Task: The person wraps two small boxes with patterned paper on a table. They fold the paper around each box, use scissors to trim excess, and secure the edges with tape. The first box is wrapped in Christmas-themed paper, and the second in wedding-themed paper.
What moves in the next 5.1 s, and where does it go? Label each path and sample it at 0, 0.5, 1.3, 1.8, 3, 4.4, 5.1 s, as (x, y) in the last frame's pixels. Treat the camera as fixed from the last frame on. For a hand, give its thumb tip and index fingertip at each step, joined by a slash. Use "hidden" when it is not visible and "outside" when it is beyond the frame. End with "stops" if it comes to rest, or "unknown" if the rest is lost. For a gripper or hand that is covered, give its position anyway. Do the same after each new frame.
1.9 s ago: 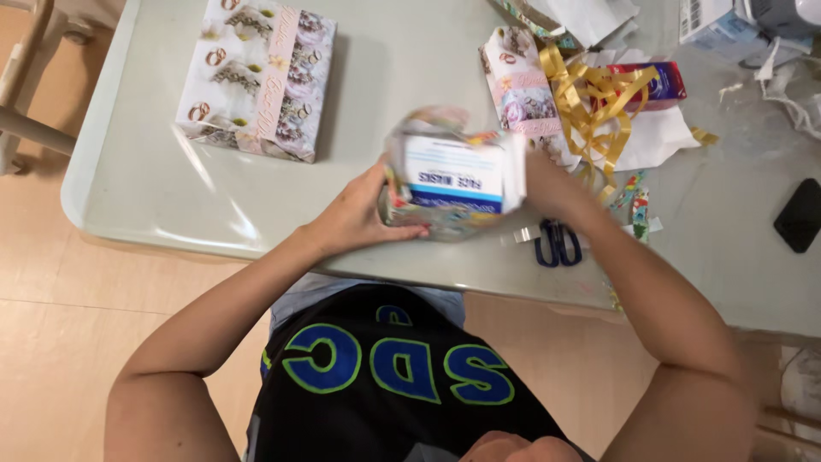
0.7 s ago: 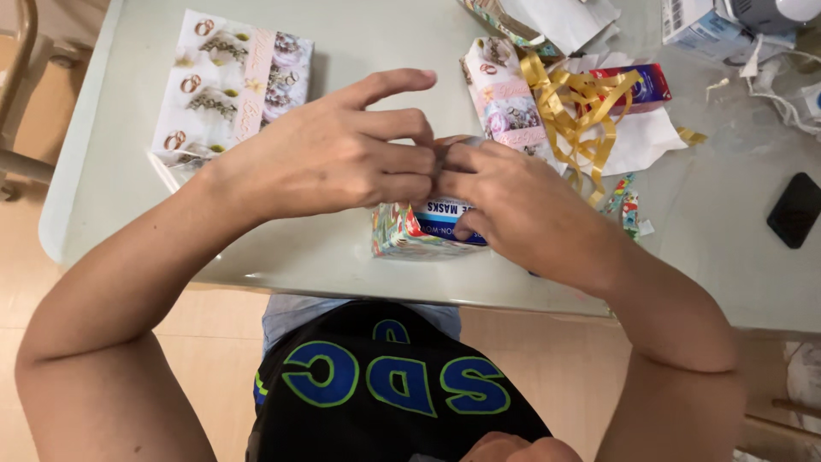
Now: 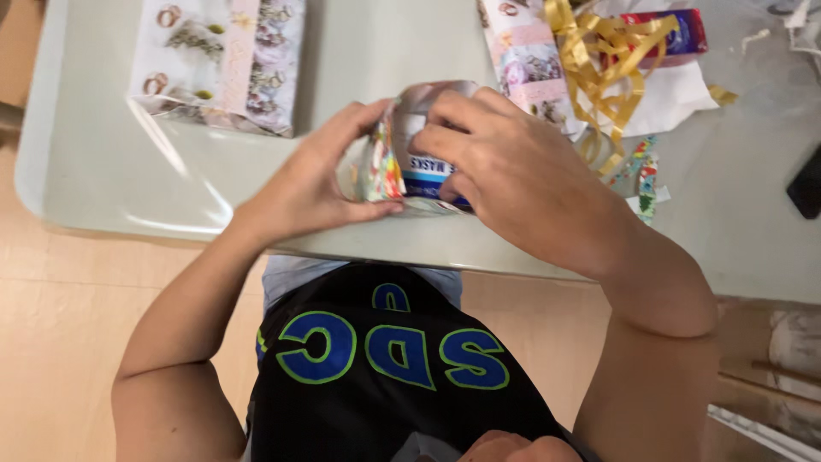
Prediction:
face mask box in Christmas wrapping paper: (421, 154) (392, 145) (398, 141) (409, 141) (425, 126) stops
blue-handled scissors: (556, 231) (556, 231) (556, 231) (556, 231) (556, 231) (588, 257) (578, 290)
small roll of clear tape: (532, 224) (532, 224) (532, 224) (532, 224) (532, 224) hidden (586, 214)
left hand: (396, 215)/(394, 104) (372, 212)/(371, 100) (370, 204)/(366, 84) (368, 209)/(365, 75) (338, 127)/(377, 110) (491, 237)/(501, 221) (588, 228)/(591, 204)
right hand: (453, 187)/(418, 151) (422, 181)/(385, 150) (424, 173)/(388, 138) (512, 105)/(474, 82) (477, 209)/(472, 179) (583, 286)/(561, 256) (605, 319)/(529, 294)

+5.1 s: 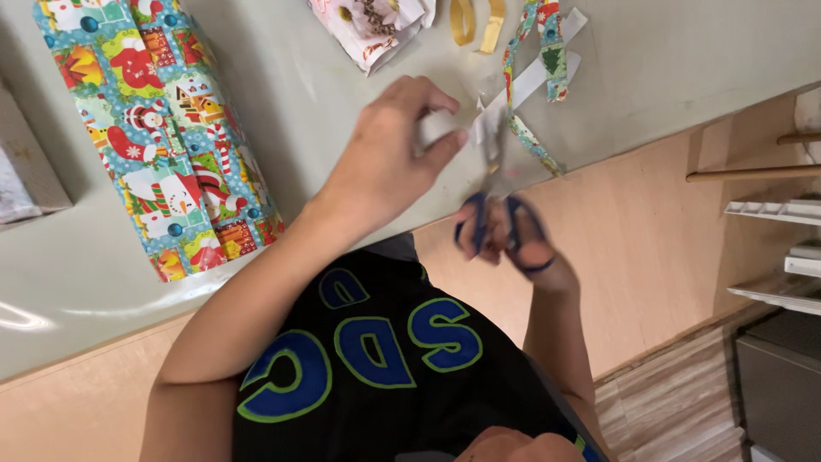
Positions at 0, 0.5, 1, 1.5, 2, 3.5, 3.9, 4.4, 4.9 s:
blue-handled scissors: (498, 199) (487, 219) (491, 189) (538, 149) (513, 197) (441, 224) (448, 229) (470, 215) (388, 153)
small roll of clear tape: (437, 128) (393, 147) (424, 176) (480, 180) (458, 209) (381, 201) (382, 206) (373, 201) (327, 248)
left hand: (462, 134)/(450, 103) (384, 116)/(403, 118) (383, 158)/(401, 148) (383, 168)/(400, 165) (385, 161)/(429, 168) (398, 216)/(423, 189) (399, 219)/(427, 193) (378, 192)/(409, 155) (138, 265)/(56, 202)
right hand: (529, 227)/(462, 215) (438, 253)/(448, 233) (422, 194)/(450, 182) (496, 187)/(510, 164) (459, 233)/(481, 208) (485, 247)/(506, 226) (491, 242)/(485, 240) (505, 229)/(499, 220) (417, 160)/(440, 134)

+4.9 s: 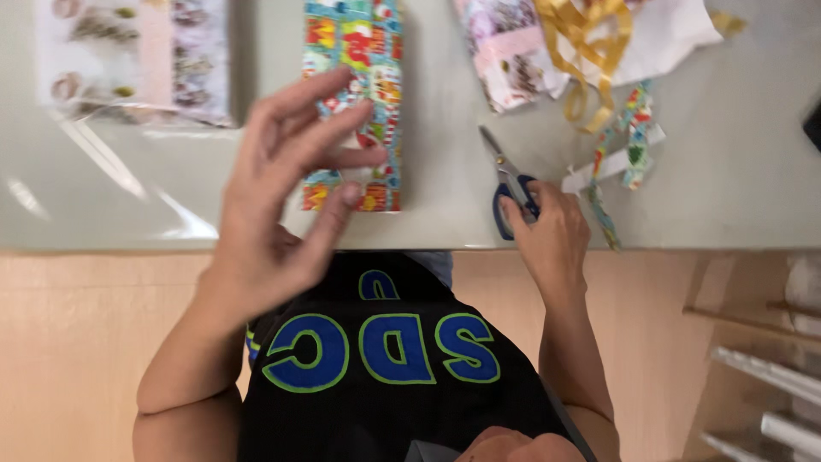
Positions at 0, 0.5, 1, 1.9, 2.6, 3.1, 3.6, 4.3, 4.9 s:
face mask box in Christmas wrapping paper: (353, 96) (353, 96) (353, 96) (381, 143) (445, 155) (437, 192) (413, 155) (429, 166) (420, 181)
blue-handled scissors: (508, 184) (516, 242) stops
small roll of clear tape: (451, 237) (409, 265) hidden hidden hidden hidden (279, 124) hidden hidden
left hand: (349, 186)/(360, 115) (408, 266)/(448, 204) (291, 176)/(240, 125) (348, 173)/(265, 74) (370, 194)/(234, 46) (380, 198)/(234, 37) (312, 128)/(224, 45) (420, 137)/(455, 23) (417, 155)/(476, 42)
right hand: (506, 201)/(531, 188) (455, 247)/(454, 228) (444, 182)/(426, 144) (425, 206)/(422, 127) (501, 182)/(496, 156) (502, 201)/(510, 129) (437, 255)/(435, 220) (472, 64)/(500, 21) (485, 65)/(487, 56)

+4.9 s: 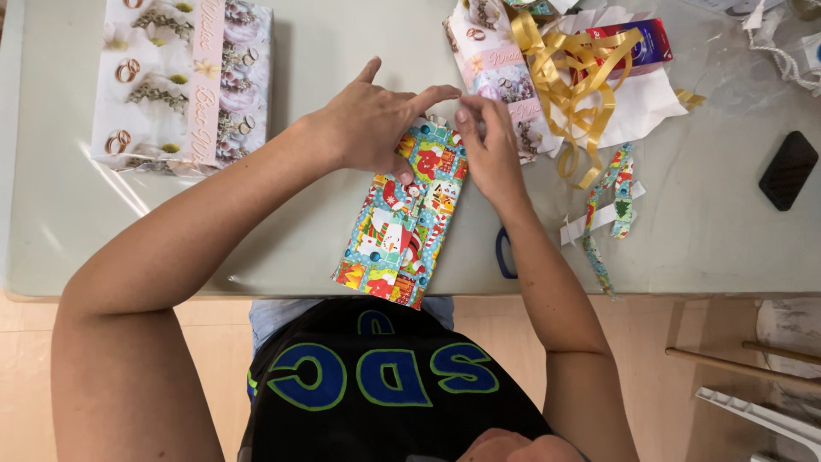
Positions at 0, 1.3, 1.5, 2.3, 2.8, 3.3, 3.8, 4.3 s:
face mask box in Christmas wrapping paper: (404, 212) (388, 219) (404, 250) (414, 153) (398, 174) (439, 191) (415, 197) (412, 223)
left hand: (402, 187)/(453, 93) (333, 220)/(387, 131) (361, 236)/(372, 124) (330, 178)/(283, 87) (323, 184)/(278, 94) (314, 182)/(235, 91) (371, 173)/outside (407, 180)/(450, 28)
right hand: (460, 112)/(462, 106) (439, 190)/(419, 141) (430, 189)/(405, 147) (422, 181)/(425, 150) (417, 201)/(447, 151) (439, 183)/(443, 145) (553, 191)/(521, 157) (450, 278)/(432, 225)

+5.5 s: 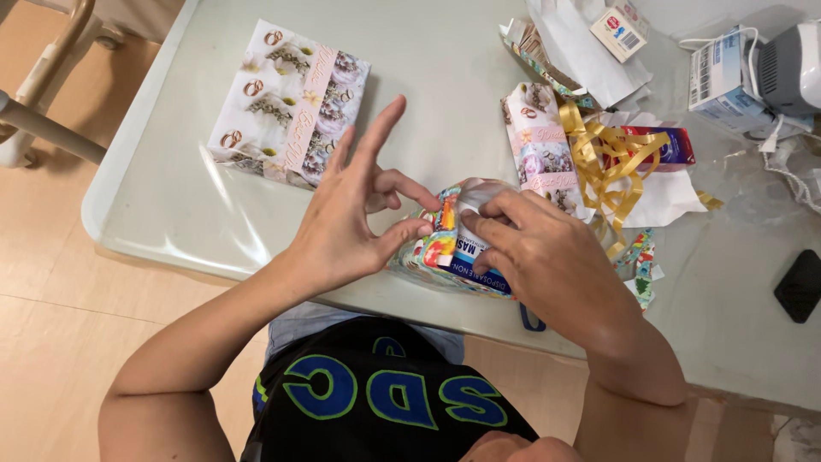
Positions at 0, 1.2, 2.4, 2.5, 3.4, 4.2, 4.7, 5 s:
face mask box in Christmas wrapping paper: (455, 240) (476, 242) (468, 237) (466, 237) (465, 234) (464, 244) stops
left hand: (431, 234)/(397, 100) (440, 259)/(440, 97) (441, 261)/(436, 99) (438, 259)/(437, 102) (437, 257)/(453, 107) (441, 264)/(456, 113) (448, 262)/(442, 104) (443, 262)/(444, 110)
right hand: (482, 259)/(465, 220) (548, 263)/(551, 253) (509, 303)/(507, 253) (505, 314)/(501, 257) (466, 288)/(462, 280) (497, 227)/(481, 215) (495, 225)/(478, 218) (494, 226)/(471, 220)

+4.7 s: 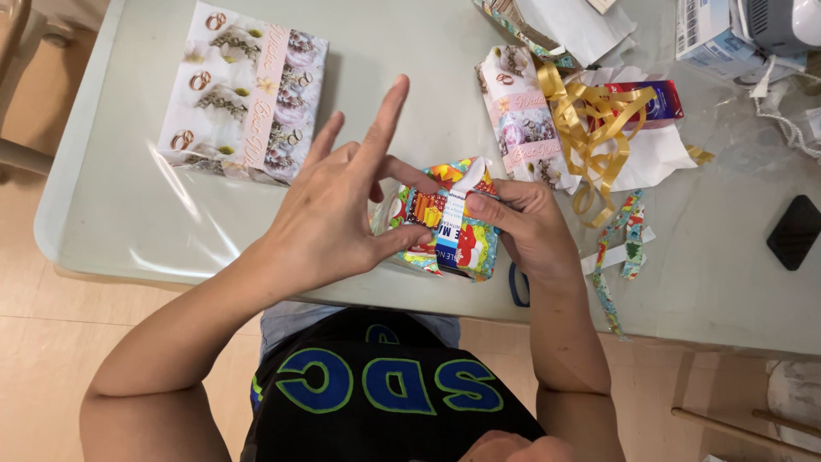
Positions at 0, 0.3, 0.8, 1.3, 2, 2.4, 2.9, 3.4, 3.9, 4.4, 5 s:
face mask box in Christmas wrapping paper: (445, 223) (445, 223) (446, 235) (445, 241) (438, 231) (438, 226) (436, 231) (429, 226) (427, 227) (430, 224) (443, 225)
left hand: (426, 245)/(397, 77) (421, 246)/(403, 83) (423, 247)/(417, 83) (428, 251)/(411, 85) (404, 308)/(410, 121) (425, 246)/(403, 135) (419, 292)/(410, 148) (407, 263)/(350, 146) (413, 254)/(376, 133) (433, 235)/(384, 130) (431, 234)/(411, 131)
right hand: (475, 201)/(459, 195) (474, 202)/(451, 198) (473, 218)/(441, 181) (476, 232)/(445, 201) (436, 271)/(465, 254) (457, 261)/(479, 274) (430, 289)/(459, 250) (427, 277)/(441, 229) (452, 253)/(444, 232) (461, 244)/(451, 240) (459, 241)/(468, 236)

